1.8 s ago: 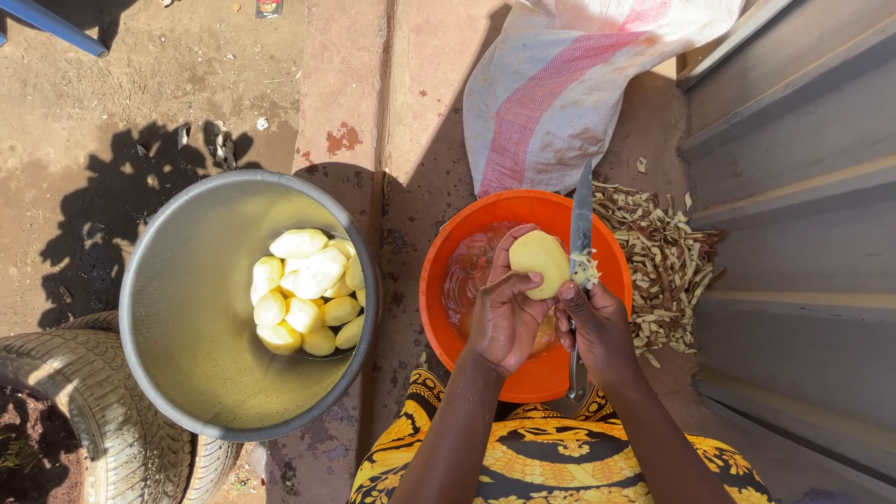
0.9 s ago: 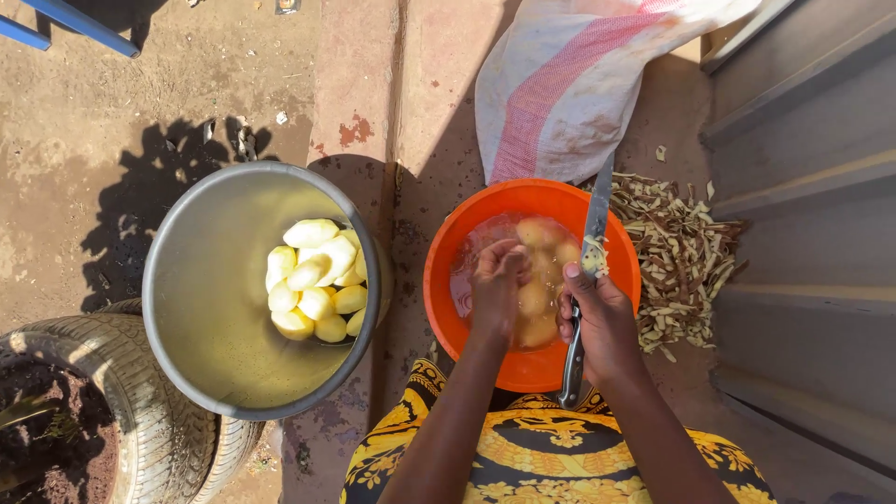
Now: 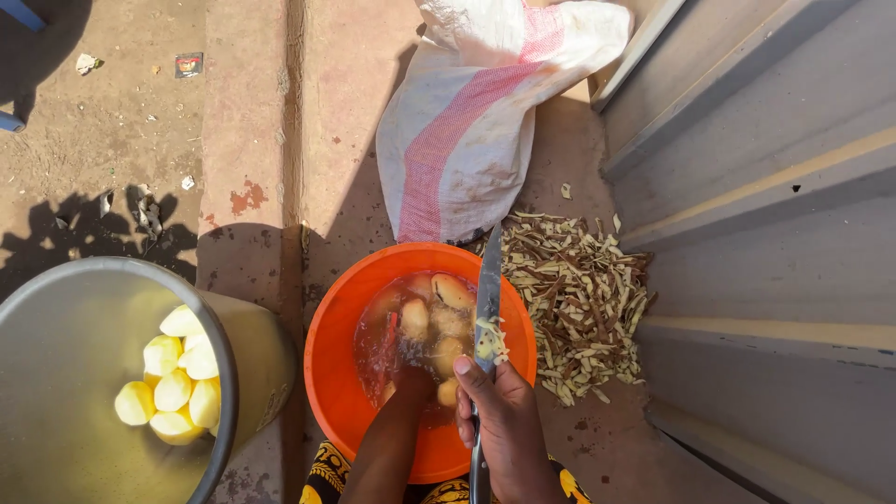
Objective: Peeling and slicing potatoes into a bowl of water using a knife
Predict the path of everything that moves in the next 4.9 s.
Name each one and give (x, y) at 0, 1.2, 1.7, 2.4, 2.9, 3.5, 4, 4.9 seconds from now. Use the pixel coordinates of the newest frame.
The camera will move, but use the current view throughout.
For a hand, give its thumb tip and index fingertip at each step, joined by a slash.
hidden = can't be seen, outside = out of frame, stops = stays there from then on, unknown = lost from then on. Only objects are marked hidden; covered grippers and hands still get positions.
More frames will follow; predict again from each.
kitchen knife with black handle: (486, 357) (472, 341) (417, 362) (418, 386) (410, 387) (455, 354) (462, 348) (464, 348)
long peeled potato: hidden (409, 383) (380, 385) (367, 390) (364, 385) (377, 373) (365, 362) (392, 406)
left hand: (433, 395)/(418, 376) (417, 336)/(431, 314) (384, 324)/(408, 324) (383, 328)/(409, 343) (373, 330)/(404, 345) (376, 337)/(386, 327) (360, 325)/(380, 308) (400, 363)/(431, 344)
right hand: (462, 359)/(475, 390) (458, 348)/(461, 370) (408, 399)/(431, 412) (410, 408)/(429, 427) (387, 404)/(415, 426) (434, 368)/(438, 383) (446, 357)/(448, 387) (453, 373)/(439, 366)

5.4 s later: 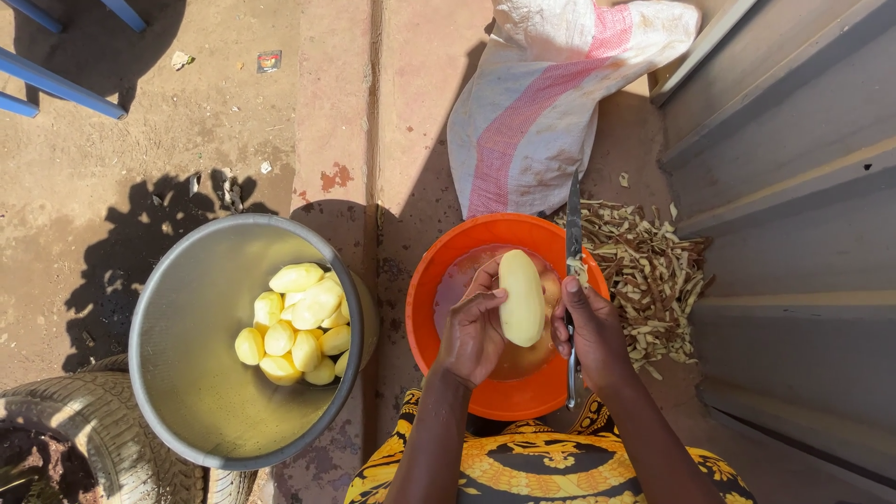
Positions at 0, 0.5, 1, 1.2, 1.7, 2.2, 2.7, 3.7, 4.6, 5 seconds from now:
kitchen knife with black handle: (574, 284) (555, 289) (517, 329) (562, 289) (548, 291) (547, 297) (572, 292) (584, 291) (530, 307) (525, 313)
long peeled potato: (521, 298) (511, 315) (500, 311) (500, 296) (512, 320) (355, 300) (337, 364) stops
peeled potato with dark crack: hidden hidden hidden hidden hidden hidden hidden (531, 290) (488, 296) (482, 300)
left hand: (501, 290)/(510, 260) (527, 283)/(522, 279) (506, 272)/(512, 280) (482, 256)/(499, 270) (517, 269)/(534, 299) (323, 289)/(354, 286) (526, 319)/(497, 302) (509, 271)/(540, 264) (478, 275)/(491, 269) (477, 291)/(489, 276)
right hand: (572, 280)/(557, 314) (550, 306)/(542, 327) (520, 335)/(529, 367) (561, 296)/(549, 329) (543, 306)/(535, 320) (546, 294)/(542, 334) (566, 282)/(559, 323) (576, 281)/(566, 323) (523, 327)/(540, 352) (517, 334)/(521, 350)

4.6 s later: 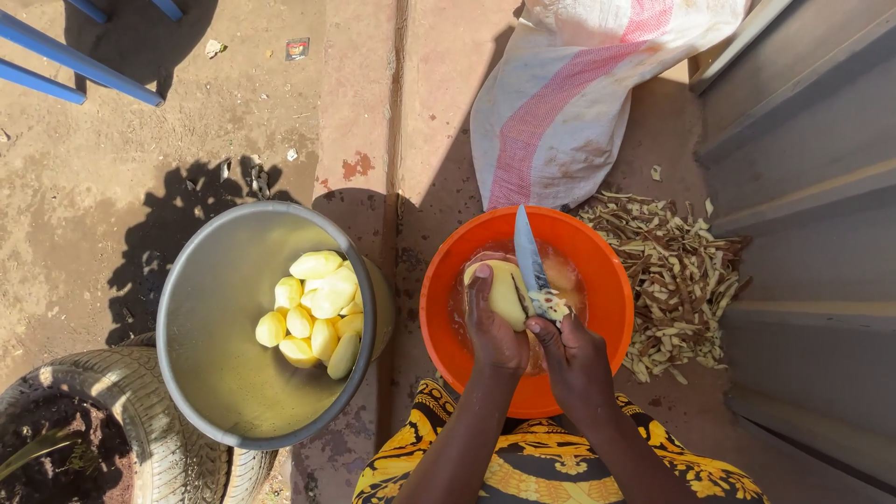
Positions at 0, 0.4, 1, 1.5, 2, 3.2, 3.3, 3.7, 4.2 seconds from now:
kitchen knife with black handle: (543, 305) (538, 311) (525, 306) (550, 301) (527, 311) (592, 279) (586, 288) (556, 302) (541, 312)
peeled potato with dark crack: (498, 293) (493, 296) (486, 294) (497, 287) (492, 291) (524, 300) (523, 300) (516, 301) (511, 309)
left hand: (488, 270)/(503, 265) (488, 287)/(500, 272) (475, 279)/(500, 266) (460, 260)/(480, 251) (471, 259)/(495, 261) (517, 282)/(522, 265) (507, 278)/(510, 265) (510, 271)/(515, 268) (509, 286)/(512, 273)
right hand: (535, 325)/(552, 352) (529, 333)/(533, 349) (523, 331)/(527, 358) (544, 316)/(536, 341) (523, 334)/(533, 345) (573, 293)/(564, 296) (574, 296)/(562, 310) (541, 325)/(545, 355) (539, 334)/(545, 370)

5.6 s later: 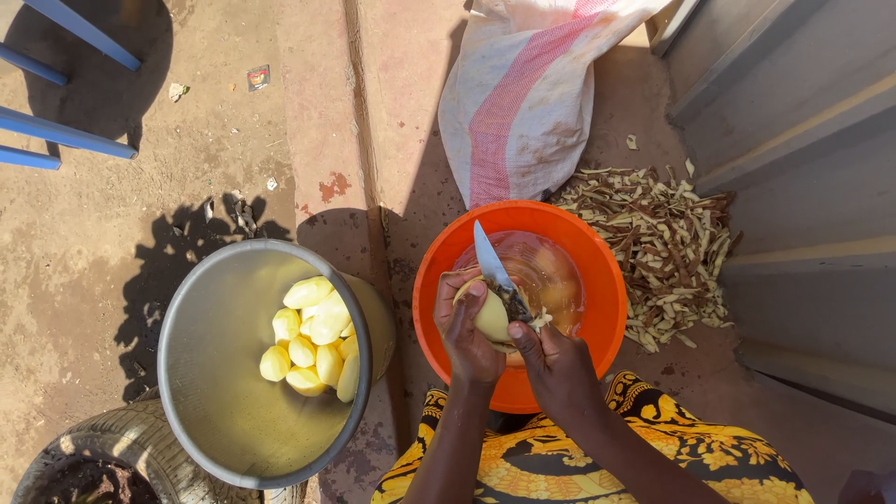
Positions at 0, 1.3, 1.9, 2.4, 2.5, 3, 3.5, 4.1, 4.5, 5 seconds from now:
kitchen knife with black handle: (518, 308) (568, 291) (557, 300) (536, 306) (530, 303) (573, 282) (555, 300) (540, 302) (518, 314) (505, 315)
peeled potato with dark crack: (486, 311) (489, 301) (514, 308) (510, 313) (508, 312) (516, 307) (499, 302) (491, 298) (477, 308) (471, 310)
left hand: (477, 285)/(484, 279) (472, 253)/(499, 271) (497, 283)/(516, 287) (492, 296)/(513, 290) (492, 298)/(510, 290) (497, 271)/(501, 270) (429, 259)/(468, 263) (481, 277)/(485, 270) (469, 302)/(468, 279) (457, 303)/(470, 281)
right hand: (516, 333)/(534, 363) (567, 280)/(555, 325) (538, 318)/(552, 346) (533, 329)/(543, 356) (536, 321)/(542, 356) (561, 286)/(554, 308) (537, 297)/(531, 295) (529, 328)/(540, 341) (516, 337)/(523, 344) (509, 336)/(521, 365)

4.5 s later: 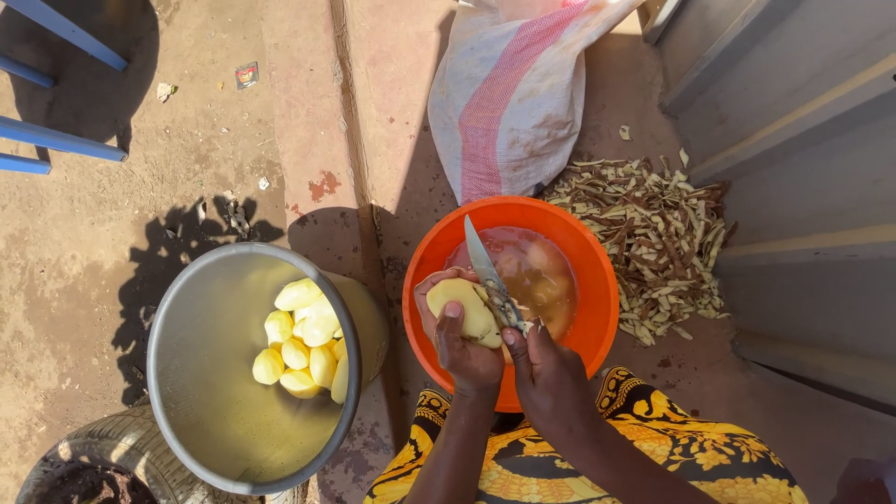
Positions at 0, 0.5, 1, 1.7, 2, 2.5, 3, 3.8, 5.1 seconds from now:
left hand: (455, 305)/(456, 281) (445, 305)/(458, 282) (438, 305)/(455, 275) (436, 295)/(450, 275) (432, 295)/(452, 278) (427, 296)/(446, 280) (424, 296)/(438, 276) (446, 299)/(454, 279) (445, 294)/(455, 280)
right hand: (508, 338)/(516, 344) (500, 336)/(513, 365) (517, 328)/(514, 365) (504, 343)/(502, 333) (502, 344)/(502, 327) (499, 345)/(498, 334) (514, 325)/(514, 358) (513, 334)/(518, 344) (513, 333)/(518, 345)

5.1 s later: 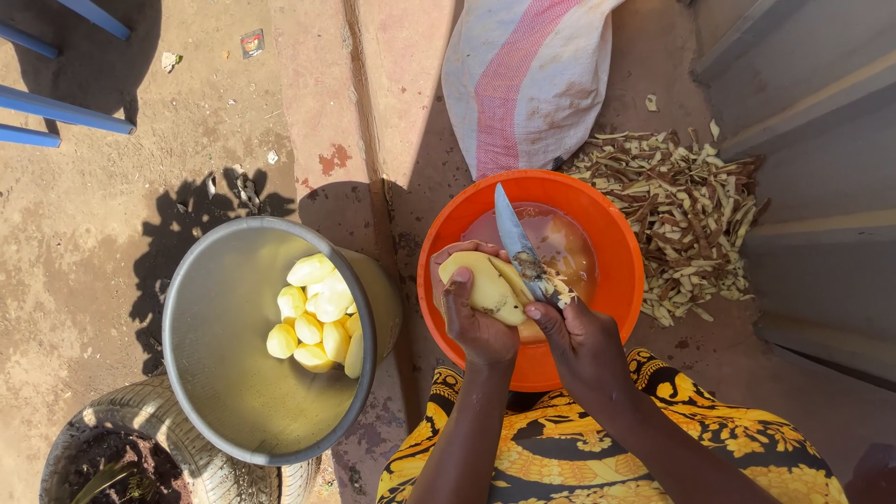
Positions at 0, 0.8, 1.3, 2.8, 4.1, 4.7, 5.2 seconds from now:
kitchen knife with black handle: (538, 283) (541, 288) (514, 294) (530, 288) (502, 309) (533, 282) (588, 254)
peeled potato with dark crack: (484, 286) (465, 282) (467, 284) (495, 286) (491, 297) (485, 284) (513, 295)
left hand: (465, 271)/(476, 257) (432, 265)/(446, 247) (439, 263)/(462, 247) (467, 262)/(488, 230) (463, 293)/(464, 274) (452, 273)/(466, 262) (495, 257)/(512, 250)
right hand: (534, 312)/(538, 325) (549, 291)/(532, 337) (523, 316)/(522, 319) (529, 324)/(524, 320) (504, 334)/(534, 354) (537, 299)/(536, 341) (566, 267)/(557, 256)

